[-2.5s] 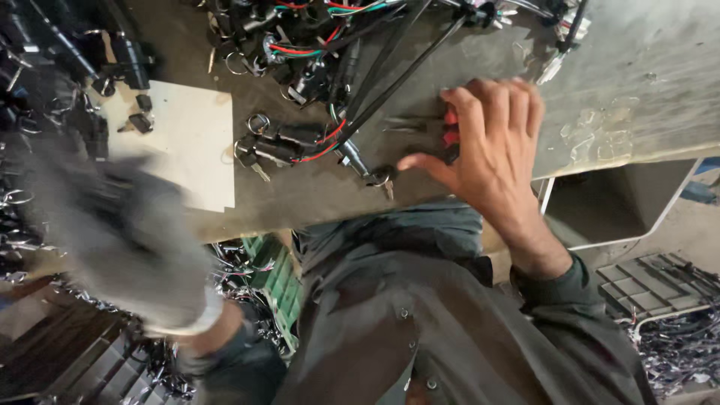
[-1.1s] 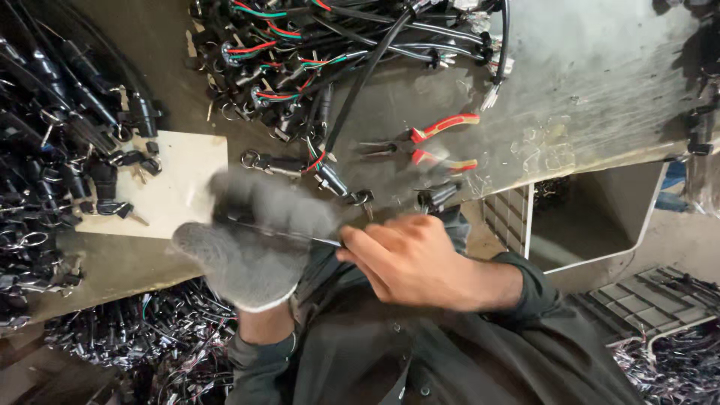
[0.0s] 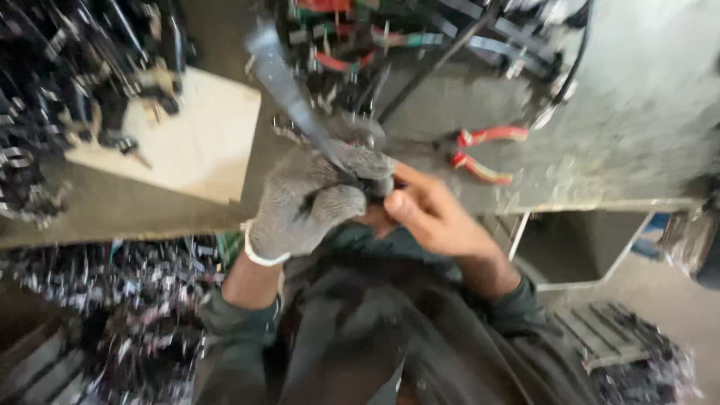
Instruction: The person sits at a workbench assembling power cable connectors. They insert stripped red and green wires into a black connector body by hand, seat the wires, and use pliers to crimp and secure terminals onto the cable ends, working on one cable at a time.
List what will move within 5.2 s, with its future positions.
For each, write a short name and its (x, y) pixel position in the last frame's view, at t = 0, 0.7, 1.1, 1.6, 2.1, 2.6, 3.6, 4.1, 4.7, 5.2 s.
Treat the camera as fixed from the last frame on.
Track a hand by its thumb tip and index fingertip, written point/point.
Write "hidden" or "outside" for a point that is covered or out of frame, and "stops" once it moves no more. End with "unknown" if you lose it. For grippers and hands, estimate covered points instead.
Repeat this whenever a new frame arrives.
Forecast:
red and yellow long-nose pliers: (459, 149) (459, 149) (459, 149) (459, 149) (459, 149) (439, 192) (415, 196) (410, 204) (417, 158) (444, 132)
black key switch with cable: (326, 146) (287, 155) (294, 133) (282, 252) (298, 110) (437, 158) (446, 160) (456, 150) hidden hidden
black key switch with cable: (388, 110) (388, 110) (388, 110) (388, 110) (388, 110) (388, 110) (388, 110) (388, 110) (388, 110) (373, 160)
left hand: (374, 192)/(374, 156) (383, 207)/(377, 177) (385, 207)/(376, 175) (388, 261)/(396, 237) (330, 173)/(337, 145) (372, 225)/(386, 174) (387, 222)/(369, 175) (390, 216)/(373, 156) (322, 198)/(289, 134) (363, 199)/(331, 165)
right hand: (388, 192)/(361, 162) (400, 196)/(398, 167) (390, 202)/(382, 192) (388, 255)/(364, 241) (389, 191)/(443, 118) (409, 197)/(420, 180) (385, 193)/(414, 181) (391, 198)/(407, 182) (406, 169)/(431, 142) (395, 145)/(387, 133)

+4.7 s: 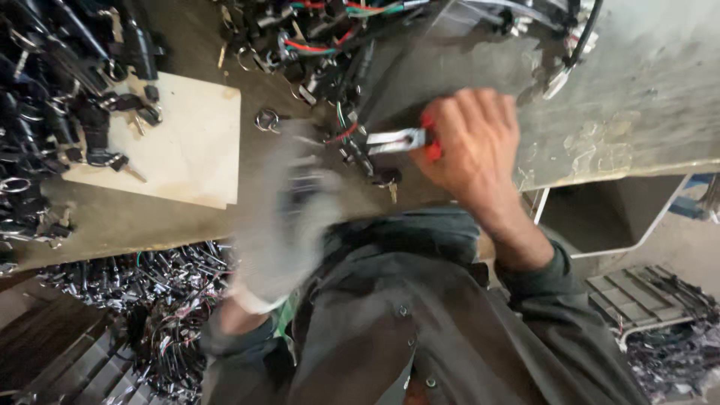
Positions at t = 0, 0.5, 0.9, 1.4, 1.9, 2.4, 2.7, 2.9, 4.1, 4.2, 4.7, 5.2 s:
red and yellow long-nose pliers: (421, 138) (447, 110) (447, 110) (447, 110) (447, 110) (447, 110) (447, 110) (447, 110) (447, 110) (447, 110) (447, 110) (482, 114)
black key switch with cable: (364, 107) (365, 152) (406, 204) (446, 207) (373, 189) (559, 306) (401, 136) (331, 121) (282, 156) (277, 165) (335, 100) (349, 96)
left hand: (318, 194)/(275, 130) (365, 189)/(327, 157) (357, 220)/(369, 206) (395, 182)/(399, 156) (374, 206)/(388, 193) (505, 308)/(511, 286) (392, 177)/(402, 160) (347, 169)/(354, 136) (394, 219)/(404, 175) (390, 217)/(395, 177) (370, 185)/(382, 152) (351, 177)/(365, 156)
right hand: (411, 150)/(436, 119) (392, 129)/(381, 118) (401, 190)/(437, 156) (411, 273)/(395, 269) (392, 203)/(381, 181) outside (660, 181)/(671, 69) (383, 184)/(362, 141) (394, 200)/(373, 186) (388, 194)/(365, 179) (398, 176)/(402, 139) (459, 139)/(486, 107)

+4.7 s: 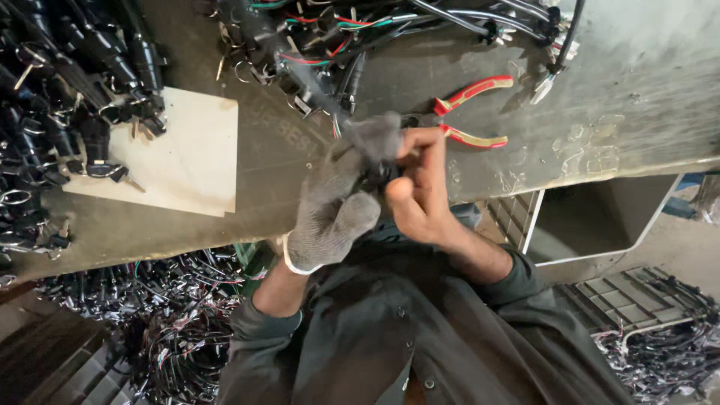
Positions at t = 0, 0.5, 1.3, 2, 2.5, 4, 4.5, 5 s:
red and yellow long-nose pliers: (442, 118) (473, 120) (403, 187) (406, 189) (413, 195) (441, 119) stops
black key switch with cable: (332, 109) (350, 104) (433, 149) (404, 142) (435, 135) hidden hidden hidden
left hand: (368, 190)/(378, 158) (349, 183)/(362, 163) (361, 223)/(363, 175) (394, 229)/(355, 168) (379, 204)/(374, 180) (326, 136)/(294, 85) (331, 123)/(305, 74) (370, 215)/(378, 169)
right hand: (394, 181)/(398, 146) (453, 145)/(479, 113) (368, 183)/(405, 166) (397, 190)/(409, 165) (410, 200)/(422, 178) (393, 61)/(407, 35) (401, 55)/(380, 12) (390, 158)/(384, 175)

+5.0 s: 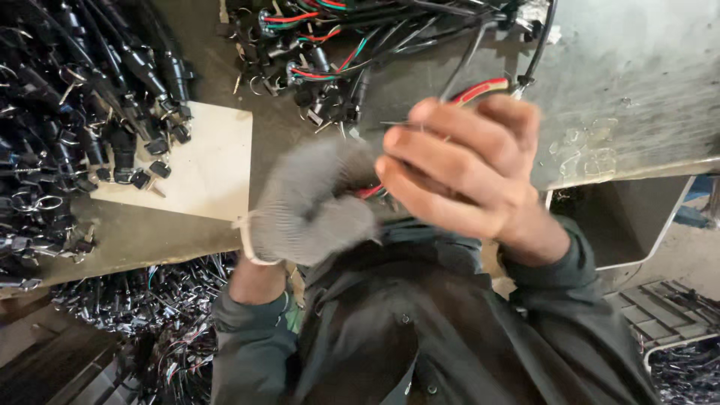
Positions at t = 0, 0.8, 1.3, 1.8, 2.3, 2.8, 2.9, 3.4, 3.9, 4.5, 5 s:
red and yellow long-nose pliers: (464, 99) (464, 99) (464, 99) (464, 99) (464, 99) (464, 99) (464, 99) (464, 99) (464, 99) (441, 127) (417, 182)
black key switch with cable: (411, 158) (347, 228) (324, 193) (472, 249) (315, 185) (286, 207) (283, 202) (314, 149) (384, 236) (340, 117) (436, 151)
left hand: (373, 210)/(380, 168) (226, 177)/(272, 207) (345, 211)/(368, 184) (434, 268)/(444, 243) (356, 187)/(352, 174) (384, 210)/(366, 190) (380, 210)/(359, 170) (392, 212)/(392, 194) (382, 237)/(385, 225) (342, 184)/(355, 165) (364, 220)/(377, 171)
right hand: (390, 156)/(385, 170) (357, 235)/(365, 218) (379, 214)/(400, 164) (687, 227)/(622, 246) (389, 210)/(388, 178) (394, 197)/(382, 169) (398, 200)/(381, 172) (387, 206)/(386, 209) (385, 251)/(356, 231) (436, 159)/(466, 102) (400, 193)/(406, 175)

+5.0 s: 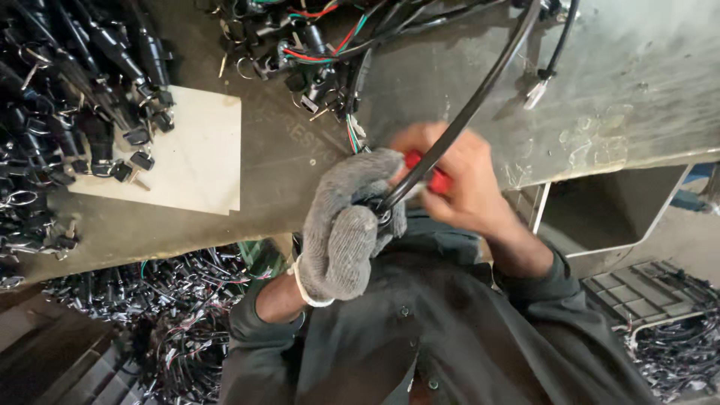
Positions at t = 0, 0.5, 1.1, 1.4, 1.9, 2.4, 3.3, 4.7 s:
red and yellow long-nose pliers: (423, 174) (417, 176) (416, 179) (422, 187) (423, 178) (460, 95) stops
black key switch with cable: (444, 141) (446, 132) (427, 120) (443, 127) (481, 144) hidden hidden hidden
black key switch with cable: (354, 137) (354, 137) (354, 137) (354, 137) (354, 137) (359, 148) (319, 369) (306, 122)
left hand: (365, 216)/(379, 161) (406, 236)/(391, 148) (373, 195)/(367, 159) (400, 203)/(375, 145) (407, 219)/(401, 151) (296, 168)/(253, 122) (389, 239)/(403, 217) (326, 213)/(355, 205)
right hand: (402, 184)/(409, 164) (399, 163)/(412, 151) (419, 181)/(426, 163) (395, 179)/(420, 169) (390, 174)/(418, 155) (333, 157)/(359, 130) (359, 338)/(351, 339) (381, 142)/(373, 84)

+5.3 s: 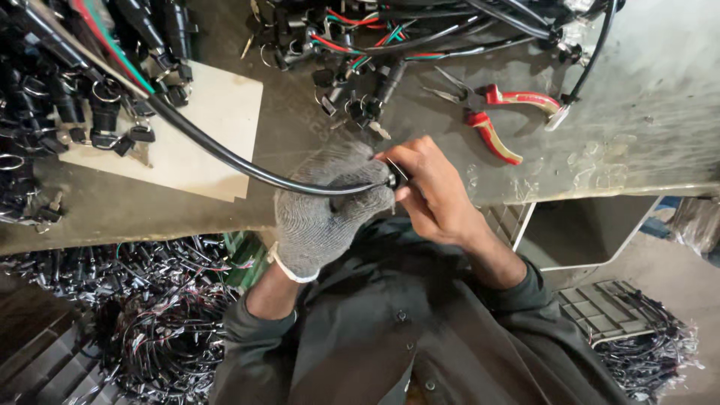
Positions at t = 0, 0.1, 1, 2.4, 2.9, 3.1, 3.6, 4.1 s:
red and yellow long-nose pliers: (484, 107) (484, 107) (484, 107) (443, 188) (412, 183) (409, 178) (417, 188) (408, 201)
black key switch with cable: (276, 181) (276, 184) (319, 134) (465, 142) (447, 140) (406, 125) (441, 129) (477, 175)
left hand: (386, 192)/(371, 169) (392, 197)/(382, 177) (402, 209)/(406, 168) (379, 220)/(392, 171) (393, 243)/(387, 164) (395, 220)/(364, 161) (367, 198)/(366, 171) (400, 257)/(415, 187)
right hand: (392, 186)/(385, 158) (393, 184)/(386, 158) (395, 195)/(376, 179) (406, 197)/(413, 165) (382, 179)/(417, 158) (401, 184)/(411, 152) (413, 190)/(432, 177) (378, 197)/(403, 177)

